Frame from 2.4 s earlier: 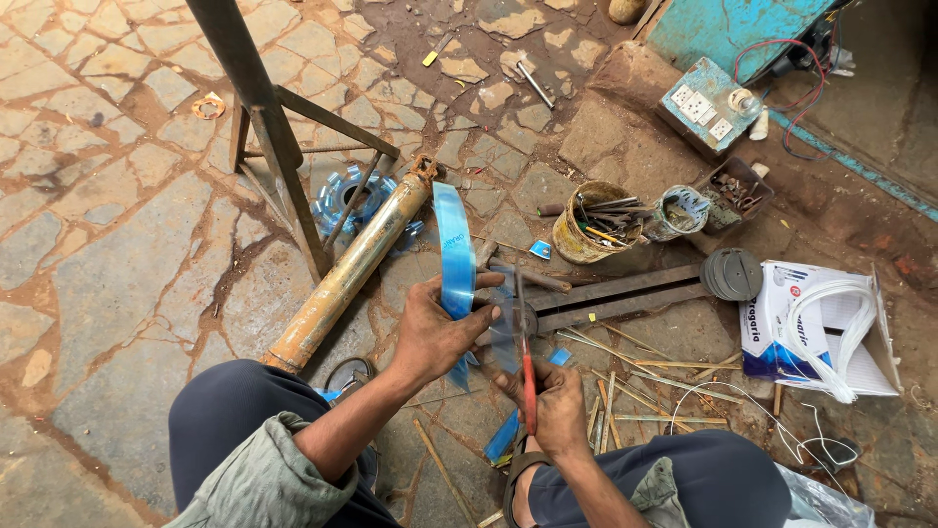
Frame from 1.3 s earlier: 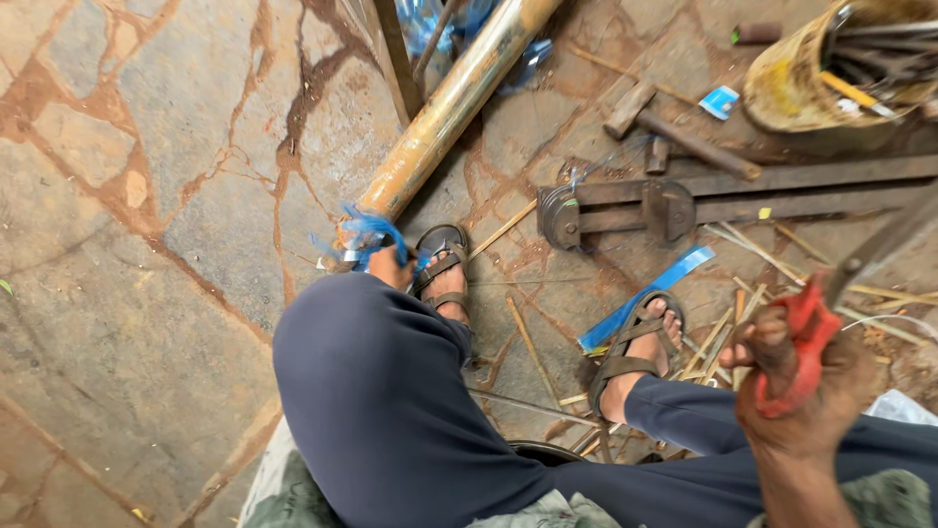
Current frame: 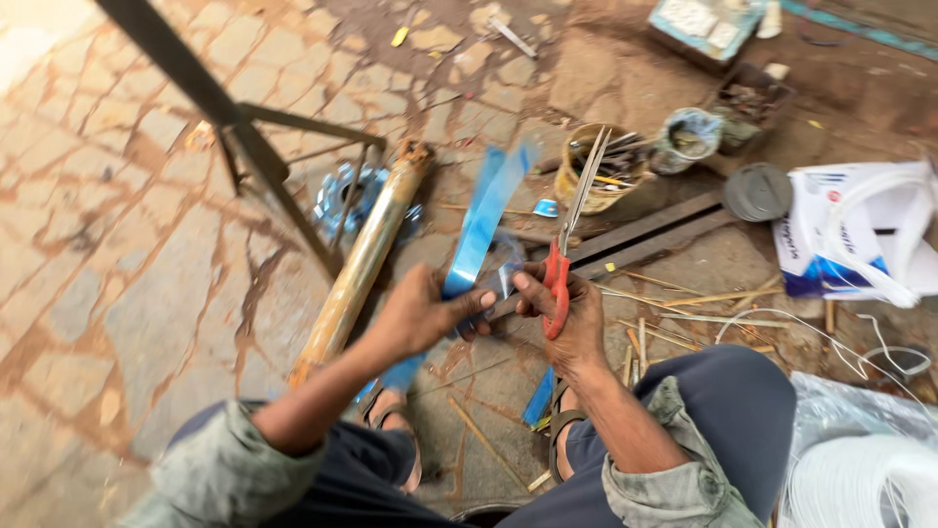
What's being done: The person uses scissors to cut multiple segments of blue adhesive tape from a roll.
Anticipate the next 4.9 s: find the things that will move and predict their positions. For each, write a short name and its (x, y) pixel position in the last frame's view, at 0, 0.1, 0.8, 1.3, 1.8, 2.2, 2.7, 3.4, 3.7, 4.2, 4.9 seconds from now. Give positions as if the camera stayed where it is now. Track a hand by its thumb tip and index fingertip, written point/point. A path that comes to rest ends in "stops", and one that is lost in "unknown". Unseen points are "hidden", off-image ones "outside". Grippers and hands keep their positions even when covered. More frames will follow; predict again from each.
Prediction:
red-handled scissors: (564, 246) (582, 242) (529, 316) (508, 340) (509, 333) (511, 331) (517, 327) stops
bunch of blue tape strips: (472, 249) (480, 249) (406, 218) (411, 216) (407, 215) (409, 221) (419, 223) (424, 222) (431, 221) (445, 238) (430, 226)
left hand: (492, 305)/(485, 317) (498, 298)/(495, 313) (462, 243)/(458, 218) (461, 250)/(456, 206) (461, 249)/(456, 207) (463, 248)/(454, 209) (470, 255)/(462, 214) (475, 251)/(470, 221) (480, 261)/(476, 230) (489, 273)/(486, 245) (478, 261)/(472, 227)
right hand: (522, 282)/(525, 274) (531, 279)/(539, 274) (536, 335)/(522, 354) (485, 382)/(496, 382) (488, 380)/(500, 379) (488, 377)/(502, 380) (493, 369)/(512, 374) (496, 367)/(515, 376) (498, 364)/(515, 372) stops

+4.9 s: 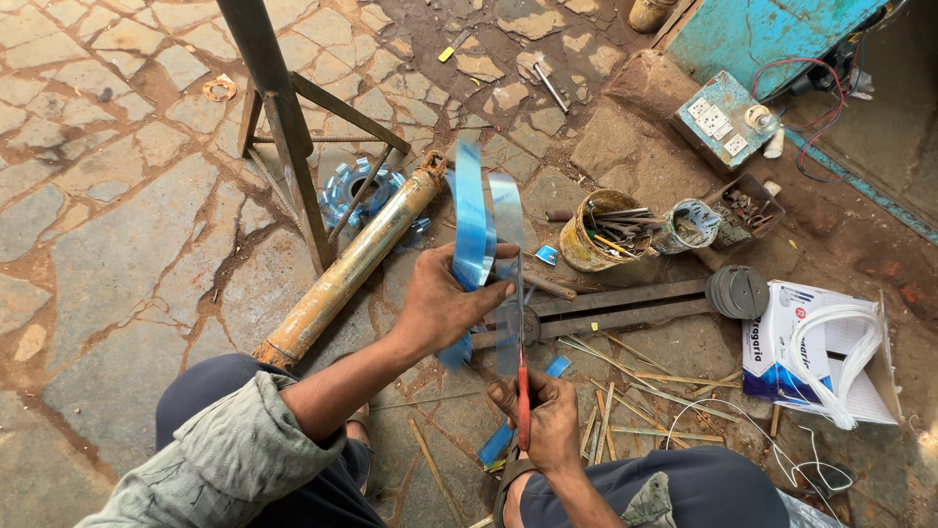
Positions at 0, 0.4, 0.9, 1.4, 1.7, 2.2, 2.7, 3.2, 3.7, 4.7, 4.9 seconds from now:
red-handled scissors: (522, 359) (525, 354) (523, 358) (520, 373) (523, 375) (529, 368) (526, 377) (524, 376) (531, 382) (562, 335) (553, 329)
bunch of blue tape strips: (472, 242) (481, 245) (468, 245) (465, 232) (470, 246) (484, 256) (474, 235) (476, 246) (493, 262) (248, 382) (277, 373)
left hand: (510, 288)/(512, 254) (518, 297)/(519, 253) (513, 282)/(509, 249) (511, 270)/(506, 242) (514, 285)/(513, 257) (518, 303)/(520, 262) (511, 282)/(513, 248) (516, 297)/(517, 257) (525, 314)/(530, 268) (235, 391)/(234, 382) (315, 400)/(308, 385)
right hand: (491, 392)/(502, 401) (492, 388)/(500, 400) (491, 389)/(497, 395) (487, 394)/(491, 396) (491, 393)/(495, 398) (495, 387)/(500, 389) (492, 392)/(498, 402) (495, 390)/(496, 393) (506, 378)/(500, 377) (536, 349)/(542, 361) (526, 347)/(535, 357)

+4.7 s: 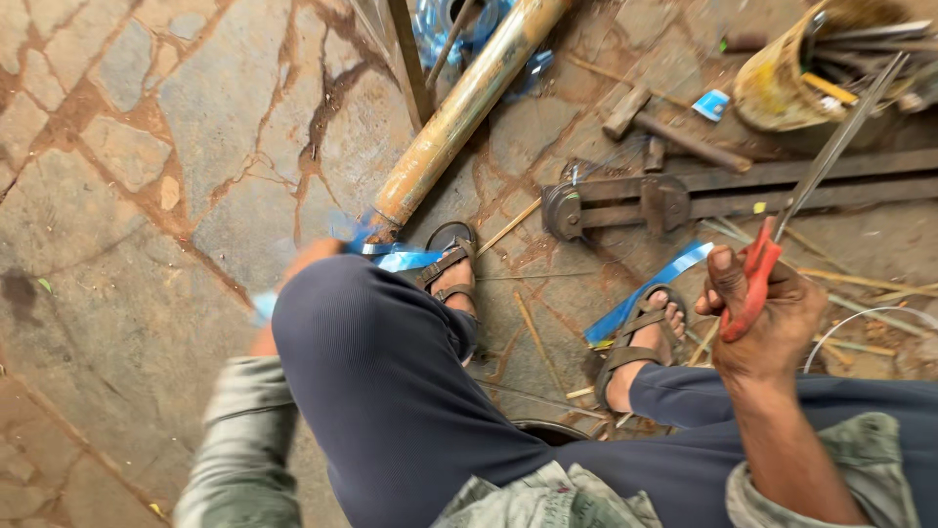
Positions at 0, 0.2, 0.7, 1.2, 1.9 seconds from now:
red-handled scissors: (777, 235) (758, 222) (759, 218) (758, 232) (790, 227)
bunch of blue tape strips: (359, 245) (385, 235) (412, 231) (427, 219) (408, 183)
left hand: (349, 255)/(347, 244) (424, 263)/(416, 247) (449, 237)/(447, 231) (447, 235)/(447, 227) (418, 131)/(446, 161)
right hand: (725, 253)/(728, 267) (704, 245)/(713, 258) (704, 247)/(715, 249) (703, 252)/(713, 259) (722, 252)/(729, 262)

